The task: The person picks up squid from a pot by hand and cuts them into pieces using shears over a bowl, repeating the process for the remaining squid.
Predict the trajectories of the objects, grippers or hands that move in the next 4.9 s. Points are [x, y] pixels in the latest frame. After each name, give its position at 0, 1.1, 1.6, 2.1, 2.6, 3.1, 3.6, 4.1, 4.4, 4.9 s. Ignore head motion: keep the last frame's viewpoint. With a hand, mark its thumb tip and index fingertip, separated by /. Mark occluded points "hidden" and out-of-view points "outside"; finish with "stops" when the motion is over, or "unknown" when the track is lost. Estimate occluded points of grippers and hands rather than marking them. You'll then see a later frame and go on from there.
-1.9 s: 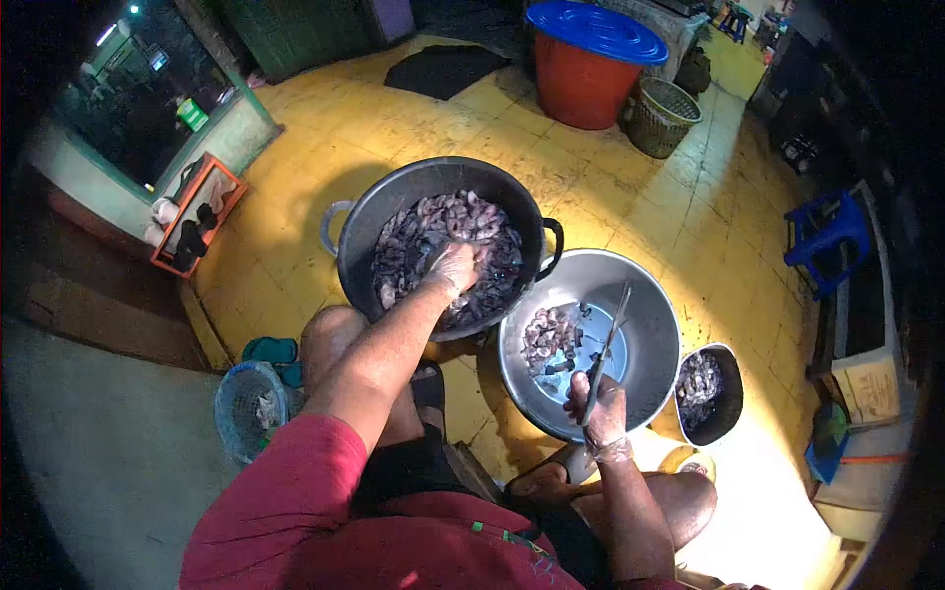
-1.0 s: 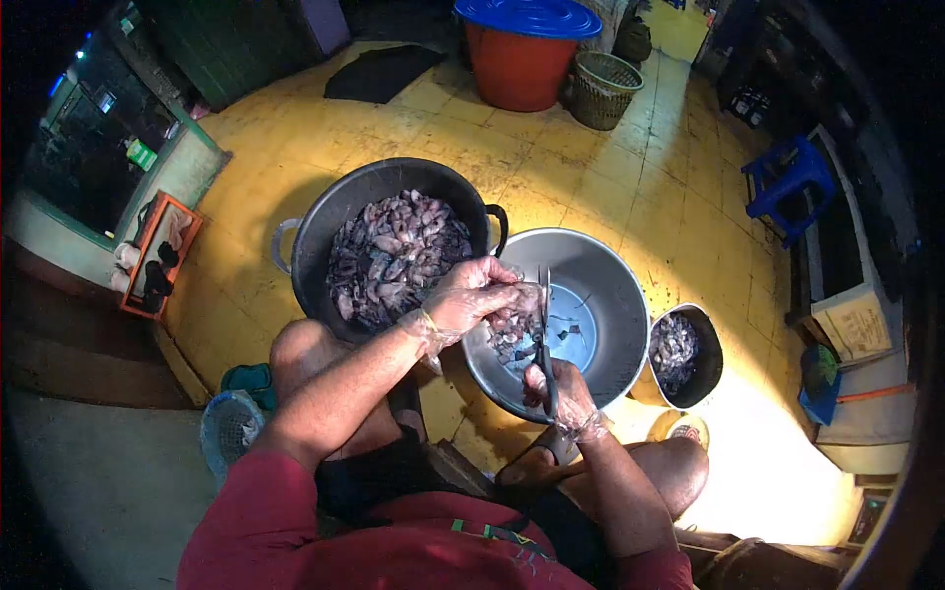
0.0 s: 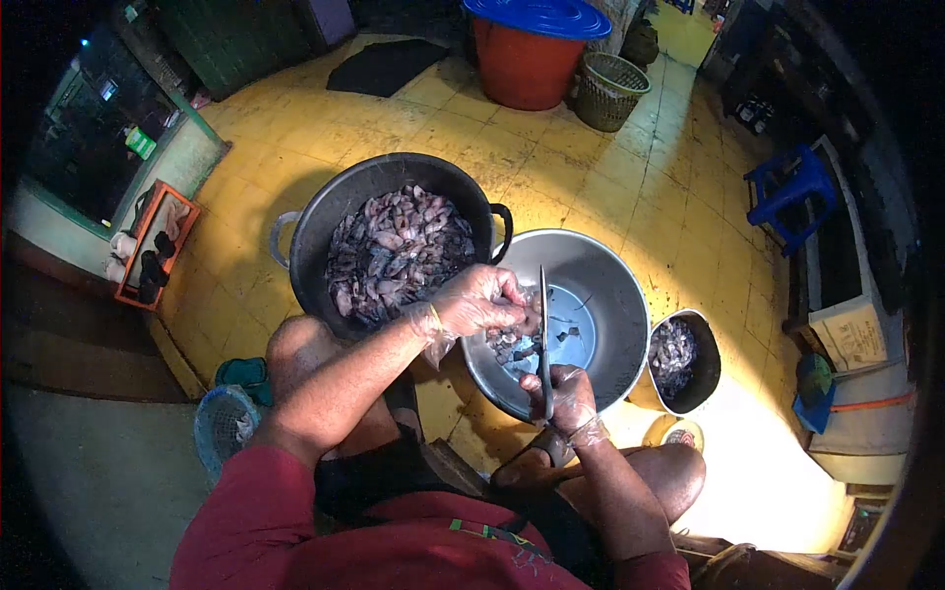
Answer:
left hand: [522, 311]/[517, 305] [526, 313]/[518, 311] [519, 289]/[517, 282] [534, 303]/[528, 298] [529, 308]/[521, 303] [527, 304]/[529, 298] [523, 295]/[514, 290] [521, 308]/[508, 304] [525, 334]/[514, 327] [413, 278]/[414, 271]
right hand: [520, 378]/[533, 395] [517, 383]/[528, 395] [514, 381]/[518, 396] [516, 380]/[525, 393] [517, 381]/[528, 394] [541, 360]/[538, 382] [513, 384]/[527, 396] [514, 387]/[529, 395] [517, 384]/[531, 397] [540, 361]/[544, 383]

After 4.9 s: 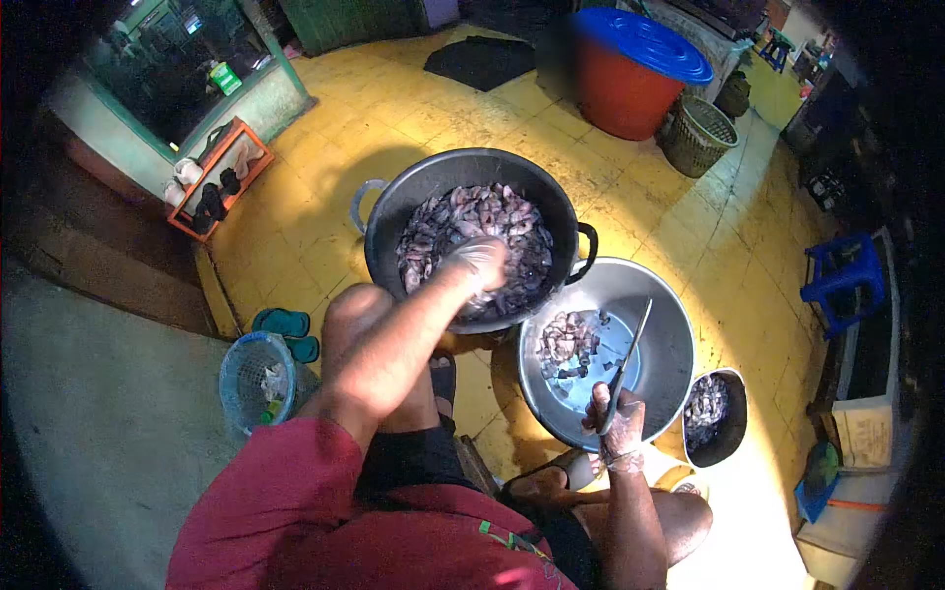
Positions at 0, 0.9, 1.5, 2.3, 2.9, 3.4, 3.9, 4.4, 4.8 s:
black-handled metal shears: [623, 369] [712, 372] [766, 372] [610, 378] [608, 371] [604, 372] stops
handful of raw squid: hidden [594, 342] [605, 332] [624, 314] [614, 327] [613, 316] [607, 328] [605, 319] [609, 320]
left hand: [491, 274]/[493, 268] [594, 347]/[596, 342] [602, 358]/[604, 358] [615, 311]/[611, 306] [606, 328]/[605, 318] [611, 316]/[606, 307] [600, 330]/[596, 321] [605, 317]/[603, 311] [606, 324]/[601, 317]
right hand: [599, 384]/[594, 405] [692, 380]/[672, 393] [749, 382]/[724, 390] [586, 400]/[581, 405] [582, 399]/[581, 411] [584, 397]/[583, 412] [571, 403]/[575, 412] [578, 398]/[578, 413] [571, 401]/[575, 414]

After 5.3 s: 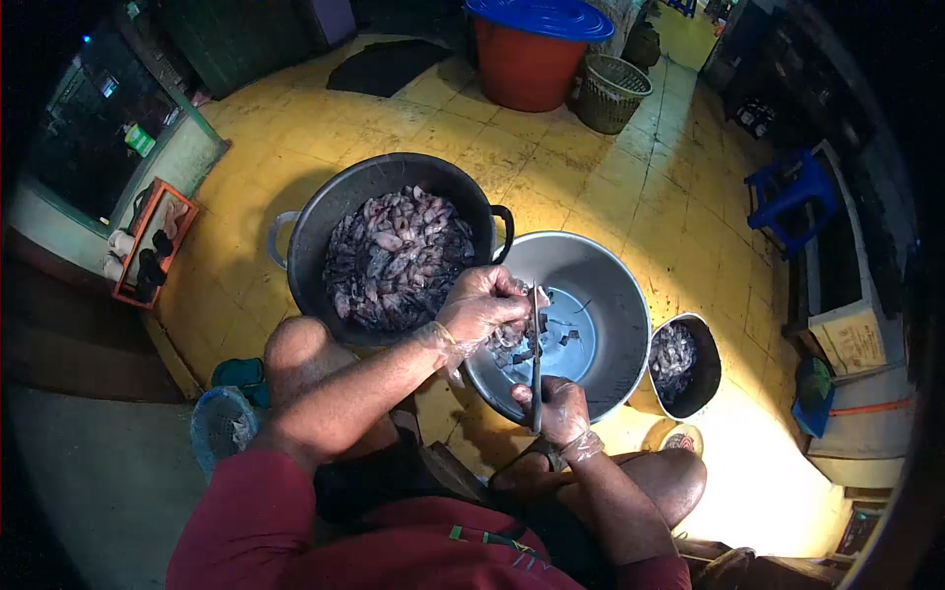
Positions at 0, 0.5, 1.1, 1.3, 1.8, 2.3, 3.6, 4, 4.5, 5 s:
black-handled metal shears: [536, 354] [542, 353] [570, 336] [569, 334] [549, 346] [543, 349] [537, 354] [548, 347] [539, 354] [536, 355]
handful of raw squid: hidden hidden hidden [437, 222] [479, 233] [526, 299] [534, 299] [531, 309] [533, 309] [525, 299]
left hand: [528, 305]/[518, 301] [532, 320]/[521, 313] [435, 231]/[439, 216] [435, 228]/[446, 207] [477, 229]/[480, 234] [517, 298]/[519, 299] [528, 302]/[518, 298] [531, 314]/[525, 310] [530, 309]/[521, 303] [522, 312]/[513, 307]
right hand: [514, 390]/[528, 397] [517, 389]/[531, 397] [551, 358]/[545, 382] [545, 363]/[543, 384] [534, 373]/[533, 386] [523, 383]/[531, 400] [514, 392]/[526, 405] [522, 382]/[529, 399] [516, 385]/[523, 394] [513, 387]/[523, 399]

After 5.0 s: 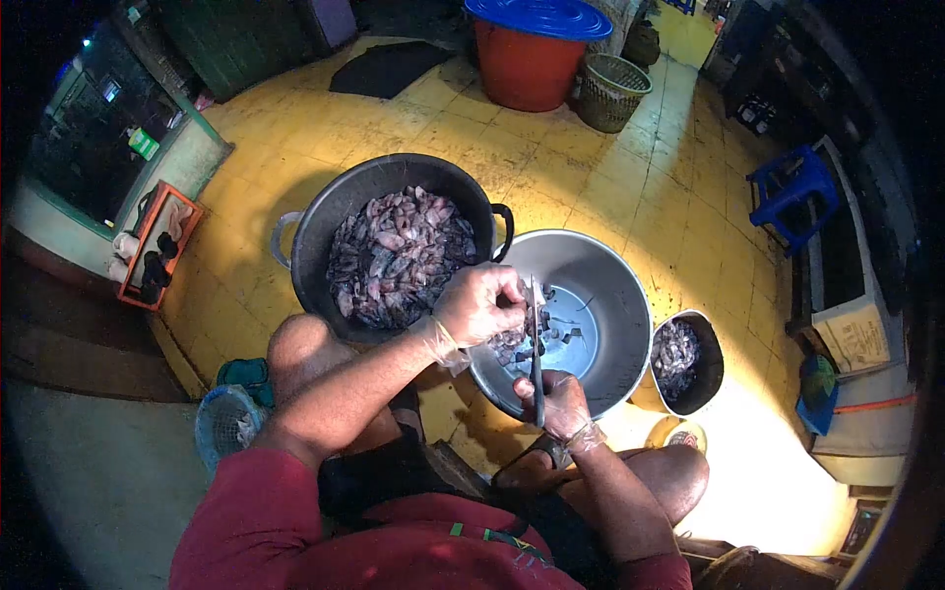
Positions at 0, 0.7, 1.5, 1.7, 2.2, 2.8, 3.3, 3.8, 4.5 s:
black-handled metal shears: [536, 351] [562, 337] [563, 334] [559, 336] [532, 353] stops
handful of raw squid: [524, 295] [530, 341] hidden hidden hidden hidden hidden hidden hidden
handful of raw squid: hidden hidden hidden [404, 246] [500, 278] [527, 307] [526, 321] [519, 303] [517, 318]
left hand: [522, 308]/[513, 303] [528, 352]/[526, 343] [390, 257]/[386, 254] [396, 244]/[395, 241] [489, 286]/[507, 282] [524, 309]/[536, 316] [517, 331]/[519, 334] [520, 310]/[528, 317] [522, 336]/[530, 338]
right hand: [513, 383]/[524, 395] [536, 369]/[544, 386] [540, 362]/[544, 379] [538, 364]/[540, 379] [515, 383]/[527, 388] [515, 388]/[528, 394] stops

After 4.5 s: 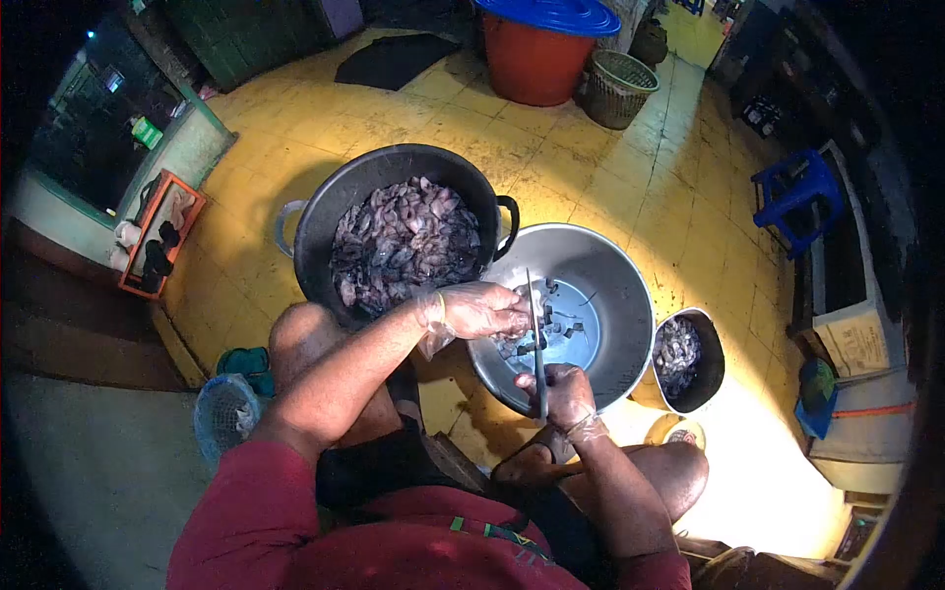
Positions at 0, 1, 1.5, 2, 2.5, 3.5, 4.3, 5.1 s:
black-handled metal shears: [536, 344] [539, 343] [530, 346] [533, 347] [538, 346] [533, 347] [585, 327] [557, 333]
handful of raw squid: [521, 310] [524, 286] [523, 310] [516, 302] [528, 284] [526, 288] [526, 315] hidden
left hand: [526, 328]/[534, 331] [521, 291]/[523, 287] [514, 317]/[511, 324] [523, 306]/[518, 315] [525, 289]/[523, 287] [523, 290]/[521, 282] [528, 317]/[542, 310] [452, 230]/[456, 223]
right hand: [516, 378]/[530, 389] [519, 377]/[534, 387] [513, 383]/[527, 397] [515, 381]/[534, 391] [517, 376]/[527, 383] [512, 378]/[528, 396] [561, 344]/[555, 362] [535, 360]/[540, 370]

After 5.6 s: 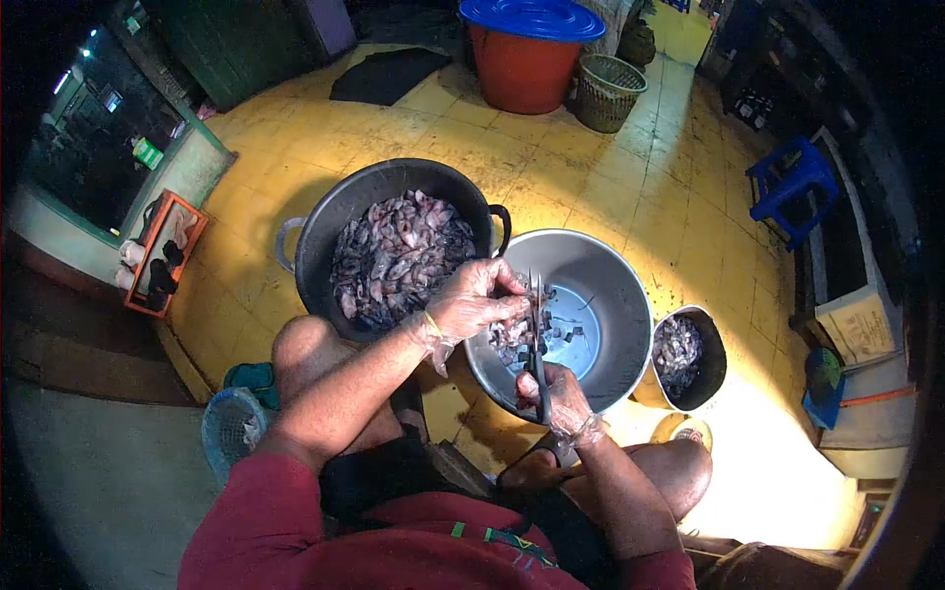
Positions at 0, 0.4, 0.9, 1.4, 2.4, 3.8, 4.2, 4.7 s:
black-handled metal shears: [536, 347] [539, 342] [537, 347] [534, 345] [566, 328] [549, 340] [541, 345] [536, 342]
left hand: [523, 305]/[518, 296] [524, 313]/[519, 303] [524, 300]/[519, 292] [523, 300]/[514, 294] [397, 271]/[393, 265] [508, 291]/[506, 285] [519, 297]/[514, 292] [520, 296]/[513, 291]
right hand: [517, 377]/[523, 390] [517, 379]/[526, 390] [515, 377]/[523, 387] [512, 381]/[526, 394] [544, 350]/[542, 373] [528, 365]/[530, 385] [522, 375]/[524, 391] [516, 378]/[526, 391]

